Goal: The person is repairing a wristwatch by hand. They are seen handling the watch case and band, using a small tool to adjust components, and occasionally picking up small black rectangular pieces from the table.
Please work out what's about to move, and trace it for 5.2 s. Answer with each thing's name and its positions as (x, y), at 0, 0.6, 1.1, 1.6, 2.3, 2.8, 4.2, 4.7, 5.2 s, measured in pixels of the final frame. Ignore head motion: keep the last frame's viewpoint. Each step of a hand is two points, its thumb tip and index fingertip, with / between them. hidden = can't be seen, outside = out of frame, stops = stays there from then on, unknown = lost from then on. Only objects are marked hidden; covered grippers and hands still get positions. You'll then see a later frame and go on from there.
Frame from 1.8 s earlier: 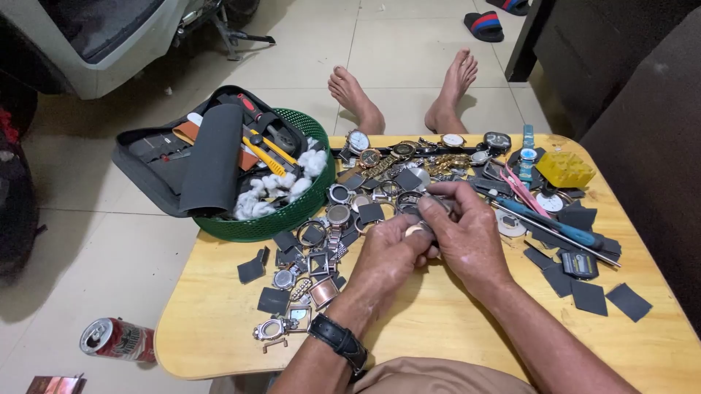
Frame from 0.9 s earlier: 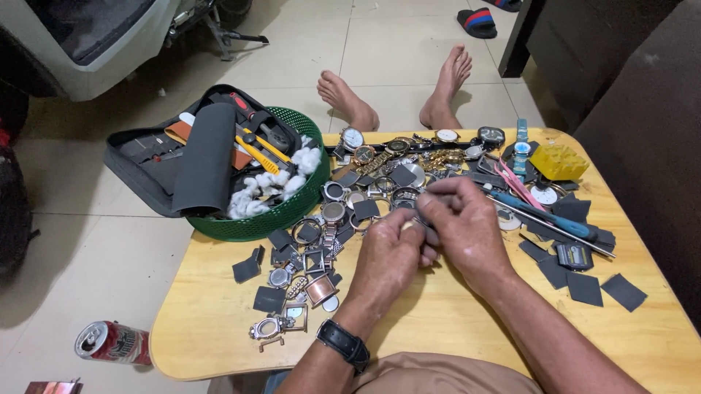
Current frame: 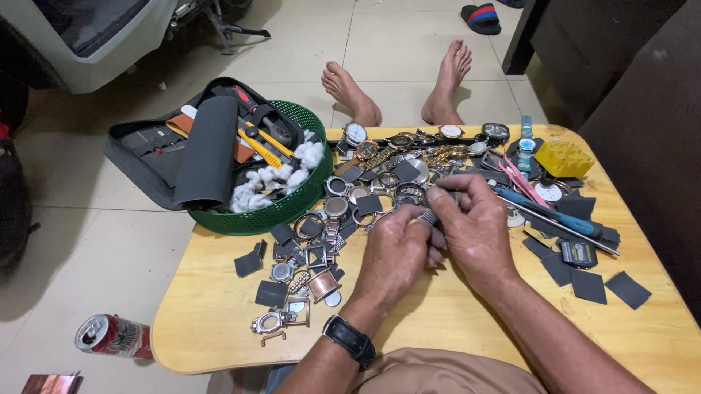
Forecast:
right hand: (433, 190)/(438, 181) (421, 203)/(431, 183) (426, 195)/(437, 181) (439, 189)/(449, 178) (418, 202)/(423, 186) (425, 195)/(431, 185) (425, 195)/(430, 182) (425, 197)/(428, 188) (433, 188)/(442, 180)

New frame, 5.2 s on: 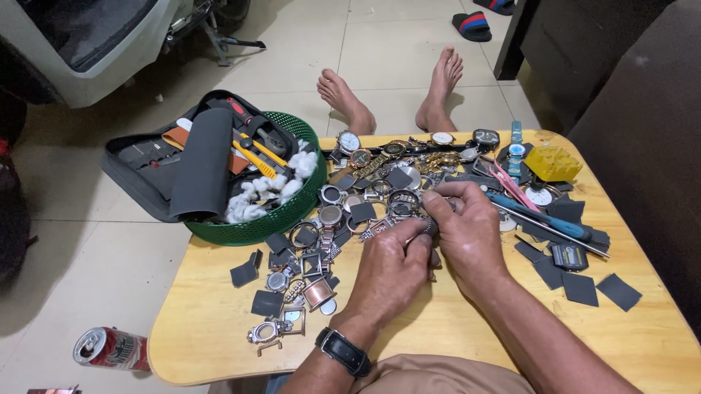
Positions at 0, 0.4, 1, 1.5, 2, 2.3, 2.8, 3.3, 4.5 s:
silver wristwatch with metal link band: (423, 228) (422, 227) (421, 226) (405, 224) (408, 231) (404, 233) (389, 229) (371, 224) (418, 240)
small dark sandpaper piece: hidden hidden hidden (411, 220) (414, 218) (410, 223) (448, 187) hidden (496, 211)
left hand: (421, 239)/(438, 230) (419, 238)/(433, 226) (410, 235)/(427, 230) (400, 229)/(414, 208) (410, 237)/(420, 220) (406, 240)/(415, 221) (386, 228)/(389, 215) (367, 224)/(371, 211) (450, 273)/(428, 238)
right hand: (427, 195)/(436, 186) (423, 207)/(430, 186) (418, 207)/(434, 192) (415, 213)/(418, 200) (421, 211)/(425, 196) (414, 220)/(418, 202) (461, 178)/(463, 167) (474, 211)/(479, 201) (482, 240)/(493, 214)

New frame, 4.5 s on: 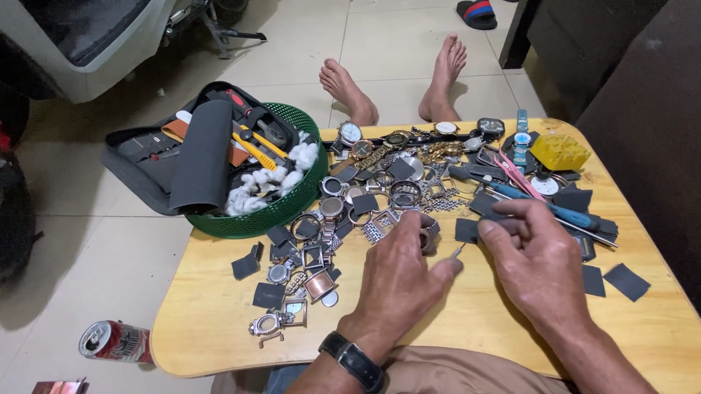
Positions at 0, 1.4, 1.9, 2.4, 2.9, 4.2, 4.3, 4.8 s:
silver wristwatch with metal link band: (422, 233) (403, 217) (416, 218) (388, 213) (410, 224) (419, 234) (426, 238) (415, 238)
small dark sandpaper piece: (422, 226) (422, 226) (450, 222) (400, 238) (443, 214) (432, 223) (431, 224) (416, 227)
small dark sandpaper piece: (467, 230) (452, 209) (459, 208) (468, 206) hidden hidden hidden hidden
small thin metal tool: (458, 251) hidden (480, 189) stops
left hand: (454, 266)/(431, 232) (423, 227)/(427, 230) (426, 228)/(431, 206) (380, 216)/(371, 188) (418, 231)/(416, 211) (424, 241)/(434, 229) (431, 244)/(442, 244) (421, 243)/(432, 238)
right hand: (487, 233)/(499, 206) (467, 223)/(468, 210) (461, 212)/(455, 210) (406, 237)/(402, 217) (455, 209)/(448, 195) (424, 225)/(428, 205) (430, 213)/(436, 206) (419, 222)/(414, 210)

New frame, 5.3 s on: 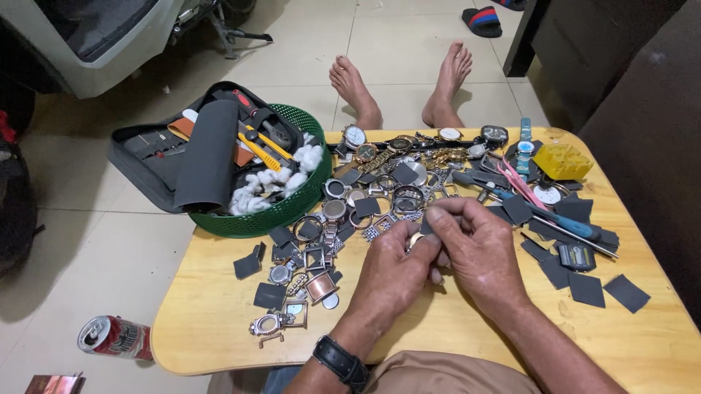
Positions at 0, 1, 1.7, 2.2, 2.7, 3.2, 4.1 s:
silver wristwatch with metal link band: (416, 240) (421, 233) (423, 238) (420, 234) (418, 238) (432, 239) (424, 234)
small dark sandpaper piece: (427, 225) (426, 226) (435, 224) (426, 230) (431, 222) (435, 214) (420, 227)
left hand: (436, 240)/(439, 245) (425, 242)/(430, 224) (429, 244)/(438, 230) (423, 240)/(438, 237) (429, 242)/(441, 238) (439, 250)/(447, 247) (428, 242)/(439, 243)
right hand: (433, 219)/(429, 210) (427, 226)/(429, 207) (439, 212)/(441, 201) (428, 221)/(435, 198) (429, 219)/(434, 198) (441, 210)/(445, 196) (431, 219)/(435, 208)

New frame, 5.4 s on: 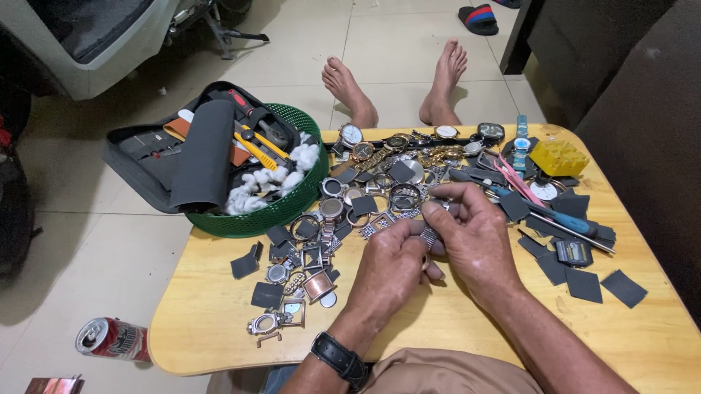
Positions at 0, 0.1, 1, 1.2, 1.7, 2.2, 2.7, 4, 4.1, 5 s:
silver wristwatch with metal link band: (428, 241) (423, 240) (429, 234) (418, 232) (420, 230) (417, 231) (419, 241) (421, 245) (422, 244) (412, 241)
small dark sandpaper piece: hidden hidden (430, 214) (410, 222) (415, 224) (420, 225) (425, 227) (430, 221) (429, 218) hidden
right hand: (428, 209)/(434, 192) (420, 216)/(426, 200) (434, 209)/(434, 197) (419, 223)/(421, 210) (422, 223)/(431, 194) (424, 222)/(432, 198) (425, 220)/(432, 200) (430, 213)/(435, 199) (430, 211)/(436, 195) (419, 224)/(428, 199)

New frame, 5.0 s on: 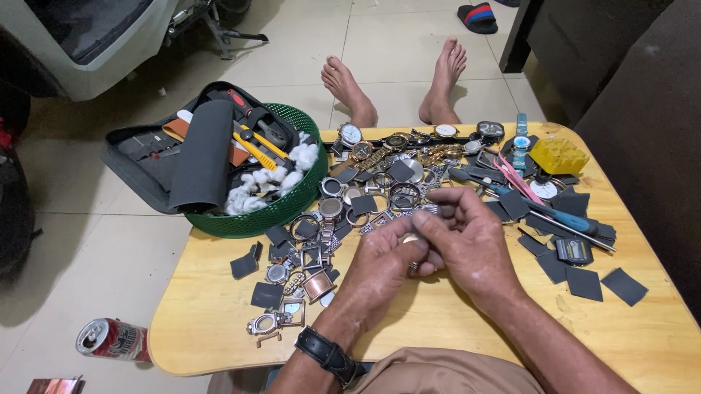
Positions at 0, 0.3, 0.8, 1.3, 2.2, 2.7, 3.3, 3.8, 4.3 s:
silver wristwatch with metal link band: (412, 240) (414, 238) (412, 238) (421, 235) (422, 229) (430, 245) (432, 238) (424, 235) (428, 240)
small dark sandpaper piece: hidden hidden (419, 226) hidden hidden hidden (436, 214) stops
left hand: (425, 248)/(438, 230) (426, 250)/(436, 229) (419, 248)/(435, 228) (428, 239)/(441, 246) (420, 236)/(433, 248) (431, 244)/(443, 231) (437, 241)/(442, 230) (429, 238)/(433, 218) (434, 244)/(434, 229)
right hand: (419, 222)/(428, 197) (422, 216)/(428, 197) (422, 219)/(429, 197) (425, 214)/(426, 199) (431, 216)/(429, 201) (432, 213)/(440, 206) (439, 202)/(443, 201) (427, 216)/(435, 207) (439, 203)/(447, 190)

